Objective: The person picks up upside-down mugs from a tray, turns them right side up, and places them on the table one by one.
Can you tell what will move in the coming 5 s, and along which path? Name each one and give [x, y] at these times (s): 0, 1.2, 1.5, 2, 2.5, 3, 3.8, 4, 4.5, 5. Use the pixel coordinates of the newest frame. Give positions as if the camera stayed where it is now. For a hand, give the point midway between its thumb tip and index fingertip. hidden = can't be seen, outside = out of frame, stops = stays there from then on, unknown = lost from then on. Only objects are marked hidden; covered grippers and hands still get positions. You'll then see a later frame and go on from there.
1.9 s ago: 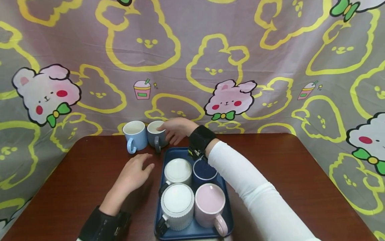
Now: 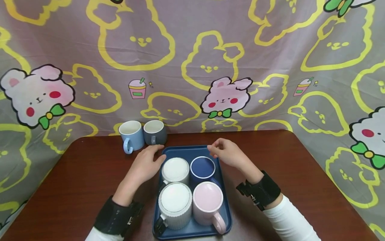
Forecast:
dark blue mug: [202, 171] [202, 171] [202, 171] [203, 172] [202, 171] [204, 167] [206, 152] [206, 149] [204, 141] [206, 134]
left hand: [157, 149] [165, 148] [166, 148] unknown
right hand: [201, 148] [205, 183] [204, 183] [204, 181] [202, 179] [203, 173] [207, 156] [207, 153] [205, 147] [206, 141]

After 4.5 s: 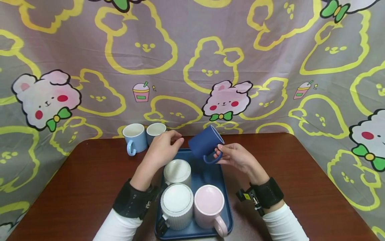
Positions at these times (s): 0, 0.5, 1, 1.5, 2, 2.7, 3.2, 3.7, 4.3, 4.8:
dark blue mug: [206, 143] [207, 136] [207, 128] [208, 122] [206, 118] [205, 116] stops
left hand: [175, 138] [180, 136] [188, 137] [190, 141] [194, 137] [193, 130] [193, 129] [190, 125] [188, 123] [187, 120]
right hand: [207, 149] [208, 143] [208, 136] [208, 132] [207, 129] [204, 128] [203, 128] stops

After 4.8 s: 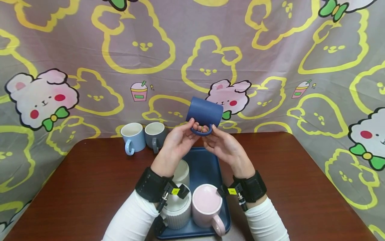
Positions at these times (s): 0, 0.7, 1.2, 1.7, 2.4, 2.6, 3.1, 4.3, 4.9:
dark blue mug: [204, 113] [199, 109] [193, 110] [187, 113] [182, 117] [181, 119] [178, 122] [175, 129] [175, 131]
left hand: [185, 119] [182, 114] [179, 112] [176, 114] [171, 116] [170, 117] [169, 120] [169, 132] [169, 134]
right hand: [200, 126] [200, 129] [208, 136] [216, 142] [223, 146] [225, 146] [228, 150] [234, 152] [237, 154]

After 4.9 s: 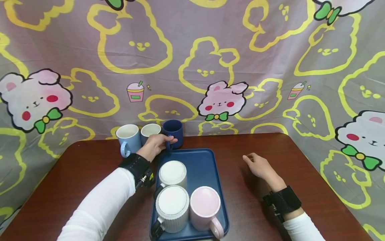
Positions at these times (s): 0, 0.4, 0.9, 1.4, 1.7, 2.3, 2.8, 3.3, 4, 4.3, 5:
left hand: [166, 137] [167, 138] [167, 138] [166, 140] [162, 138] [154, 140] [151, 147] [151, 157] [153, 172] [153, 179] [157, 186]
right hand: [235, 156] [236, 156] [238, 157] [237, 157] [236, 156] [230, 153] [224, 152] [220, 153] [215, 153] [213, 153] [206, 153]

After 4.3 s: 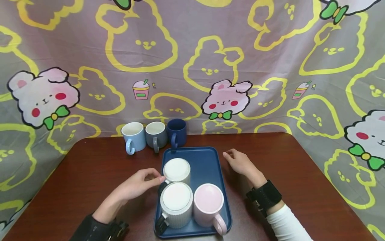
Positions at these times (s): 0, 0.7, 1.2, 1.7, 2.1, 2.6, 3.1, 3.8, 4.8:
white ribbed mug with black handle: [177, 172] [177, 172] [177, 173] [177, 172] [178, 171] [179, 166] [180, 155] [178, 142] [185, 124]
left hand: [158, 176] [161, 183] [161, 184] [160, 183] [162, 181] [161, 174] [162, 162] [162, 151] [170, 134]
right hand: [216, 152] [210, 151] [206, 152] [200, 151] [198, 150] [197, 148] [196, 148] [193, 148] [194, 141]

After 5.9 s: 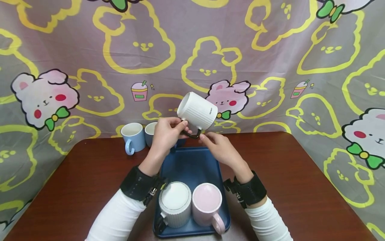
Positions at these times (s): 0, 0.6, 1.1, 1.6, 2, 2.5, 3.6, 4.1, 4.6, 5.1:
white ribbed mug with black handle: [197, 112] [203, 108] [204, 107] [206, 106] [206, 107] [205, 108] [209, 106] [210, 106] [208, 110] [206, 115]
left hand: [180, 123] [186, 121] [188, 122] [189, 120] [190, 122] [190, 124] [184, 123] [173, 124] [170, 135] [166, 141]
right hand: [191, 137] [191, 131] [195, 127] [197, 124] [199, 123] [201, 124] [207, 121] [207, 122] [204, 124] [200, 127]

